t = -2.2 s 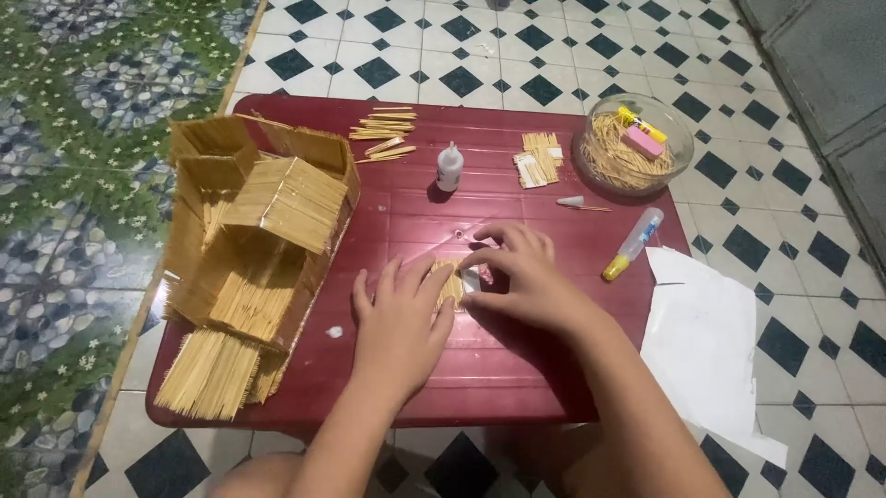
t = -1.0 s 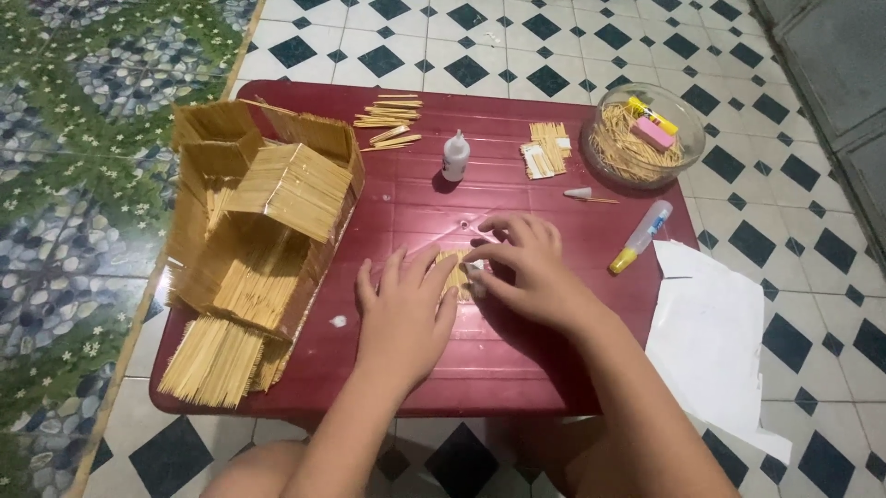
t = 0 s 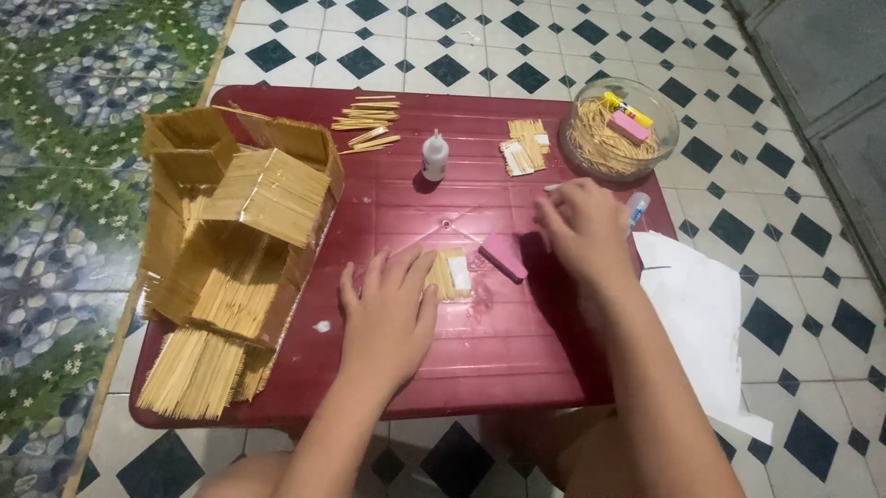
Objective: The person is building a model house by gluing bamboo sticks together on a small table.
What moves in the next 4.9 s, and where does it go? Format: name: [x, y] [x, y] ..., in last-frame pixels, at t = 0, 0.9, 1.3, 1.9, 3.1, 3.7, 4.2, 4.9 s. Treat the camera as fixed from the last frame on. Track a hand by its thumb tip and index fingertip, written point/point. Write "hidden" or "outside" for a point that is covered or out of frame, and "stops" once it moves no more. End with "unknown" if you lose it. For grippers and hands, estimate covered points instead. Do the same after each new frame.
pink sanding block: [503, 259] [503, 259] [503, 259] [503, 259] [503, 259] [503, 259] [498, 251] [491, 240]
single thin bamboo stick: hidden hidden hidden hidden [560, 189] [518, 229] [492, 261] hidden
left hand: [431, 294]/[435, 259] [432, 293]/[434, 260] [429, 292]/[431, 257] [426, 303]/[423, 261] [340, 233]/[346, 217] [468, 268]/[469, 243] [483, 282]/[487, 259] [434, 264]/[451, 248]
right hand: [536, 204]/[546, 213] [565, 216]/[568, 213] [545, 224]/[544, 218] [547, 223]/[549, 218] [553, 201]/[554, 195] [526, 244]/[514, 230] [500, 256]/[497, 238] [504, 268]/[506, 238]

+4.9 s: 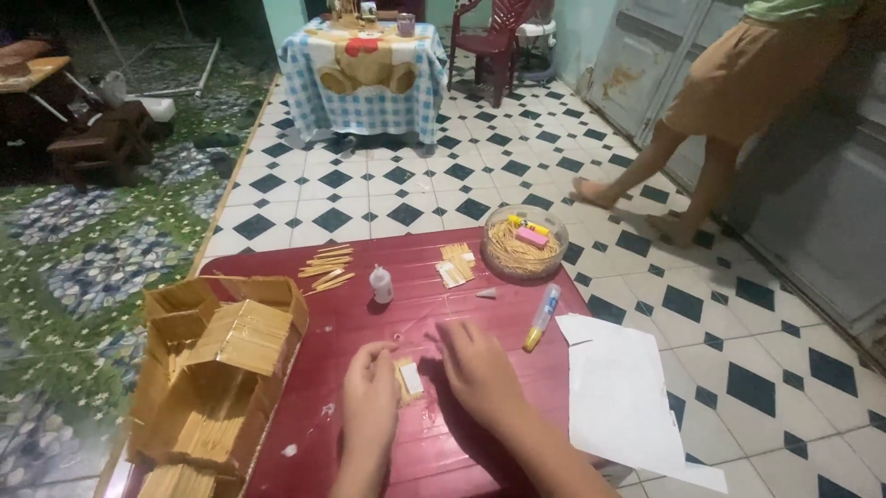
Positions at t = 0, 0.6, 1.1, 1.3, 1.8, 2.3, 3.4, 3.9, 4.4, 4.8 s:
pink sanding block: [435, 333] [429, 325] [419, 325] [425, 327] [434, 311] [416, 331] [434, 330] [439, 315] [424, 341] [439, 317]
left hand: [387, 361]/[401, 345] [407, 367]/[420, 356] [406, 363]/[422, 356] [400, 363]/[415, 358] [403, 358]/[416, 356] [408, 366]/[417, 359] [417, 368]/[429, 361] [414, 366]/[424, 362] stops
right hand: [442, 353]/[439, 328] [436, 359]/[427, 328] [438, 359]/[423, 328] [439, 358]/[428, 329] [440, 346]/[437, 322] [441, 368]/[430, 339] [454, 357]/[443, 329] [462, 347]/[450, 314] [450, 374]/[442, 339] [467, 354]/[451, 313]

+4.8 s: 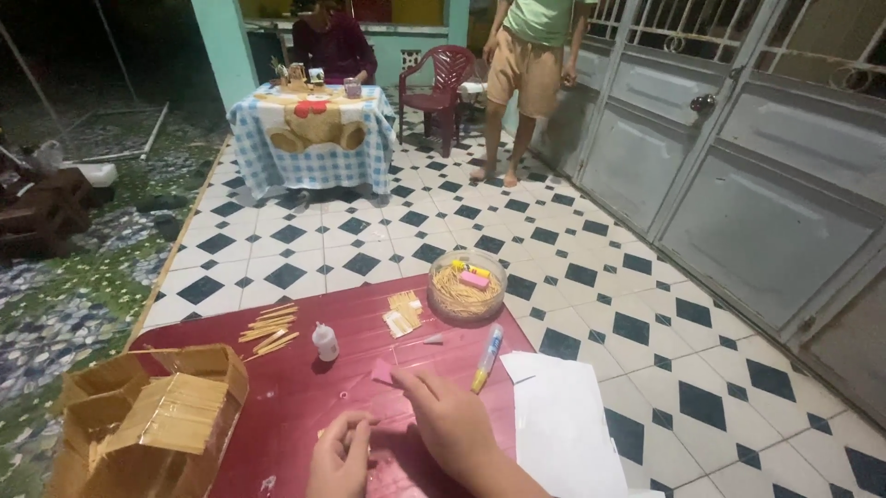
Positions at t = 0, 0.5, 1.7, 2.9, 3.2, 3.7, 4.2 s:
pink sanding block: [386, 373] [372, 391] [366, 418] [368, 420] [377, 413] [381, 395] [389, 386]
right hand: [414, 411]/[394, 371] [394, 427]/[374, 392] [396, 438]/[381, 409] [394, 450]/[385, 403] [399, 439]/[389, 400] [401, 427]/[385, 394] [412, 413]/[404, 381]

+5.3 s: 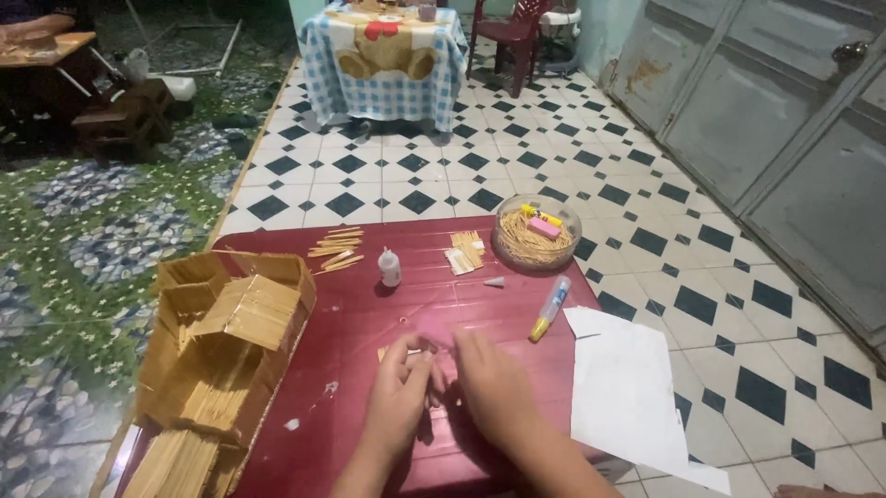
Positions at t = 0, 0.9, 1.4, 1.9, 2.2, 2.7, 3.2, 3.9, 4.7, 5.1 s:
pink sanding block: [438, 335] [446, 316] [454, 311] [442, 321] [440, 322] [440, 324] [445, 326] [444, 330] [447, 327] [426, 341]
single thin bamboo stick: [417, 351] [425, 348] [434, 353] [428, 345] [390, 345] hidden hidden [413, 349] [415, 353] [413, 357]
left hand: [428, 358]/[438, 342] [426, 355]/[439, 344] [441, 359]/[447, 361] [422, 348]/[421, 353] [397, 340]/[402, 341] [380, 345]/[406, 338] [409, 349]/[420, 317] [423, 345]/[436, 346] [415, 356]/[427, 358] [415, 357]/[425, 352]
right hand: [452, 372]/[455, 329] [459, 349]/[463, 330] [466, 337]/[453, 322] [454, 342]/[436, 337] [449, 340]/[433, 337] [458, 345]/[445, 327] [461, 348]/[448, 327] [465, 352]/[458, 333] [463, 348]/[454, 327] [448, 364]/[441, 342]

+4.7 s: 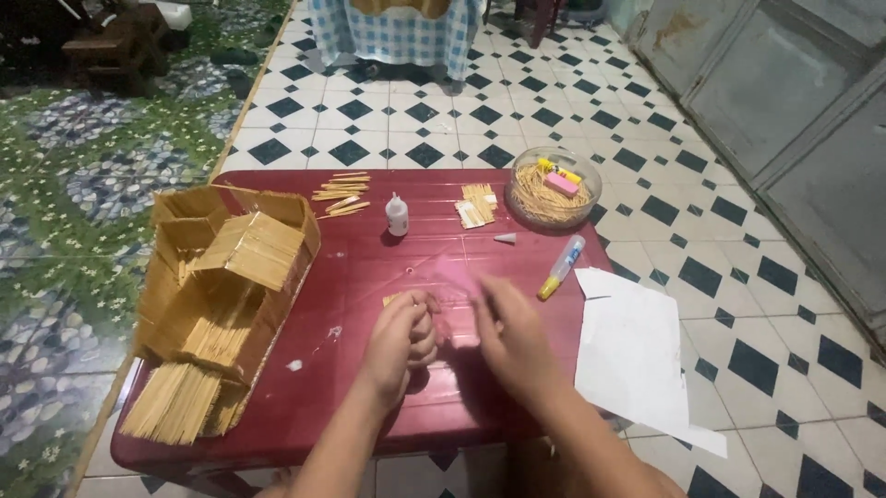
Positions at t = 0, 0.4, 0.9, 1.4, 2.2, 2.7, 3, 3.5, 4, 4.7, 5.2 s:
pink sanding block: [458, 277] [435, 291] [433, 284] [455, 268] [438, 283] [433, 290] [429, 294] [437, 287] [444, 280] [441, 282] [449, 271]
right hand: [474, 299]/[466, 277] [457, 315]/[450, 293] [457, 316]/[452, 281] [471, 302]/[468, 266] [453, 323]/[450, 287] [452, 330]/[448, 282] [452, 324]/[443, 287] [457, 320]/[453, 278] [458, 324]/[459, 274] [464, 313]/[456, 272] [468, 306]/[464, 264]

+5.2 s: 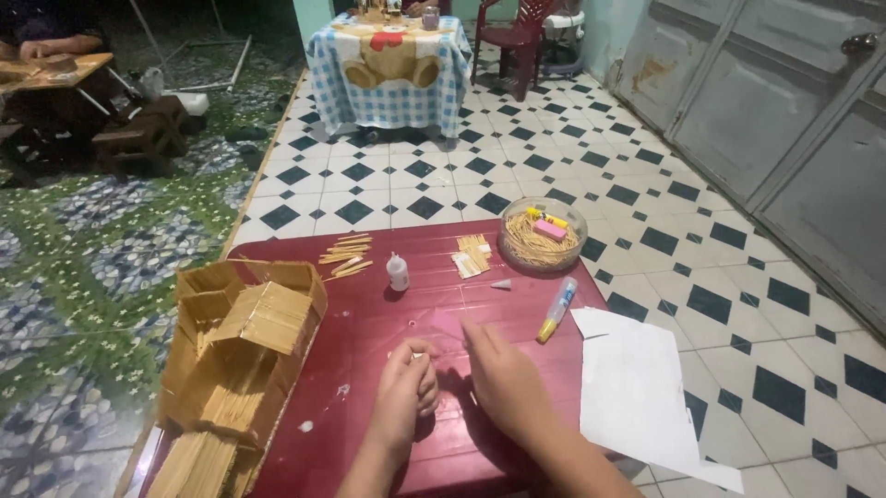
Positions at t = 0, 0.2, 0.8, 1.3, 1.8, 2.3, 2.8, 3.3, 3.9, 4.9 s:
pink sanding block: [448, 326] [431, 345] [429, 345] [452, 322] [430, 345] [442, 331] [443, 329] [430, 347] stops
right hand: [469, 359]/[461, 318] [460, 379]/[445, 335] [454, 374]/[444, 338] [472, 353]/[464, 316] [457, 379]/[445, 335] [465, 364]/[459, 330] [460, 362]/[459, 335] [455, 372]/[445, 339] [463, 367]/[456, 341] [456, 368]/[446, 336]

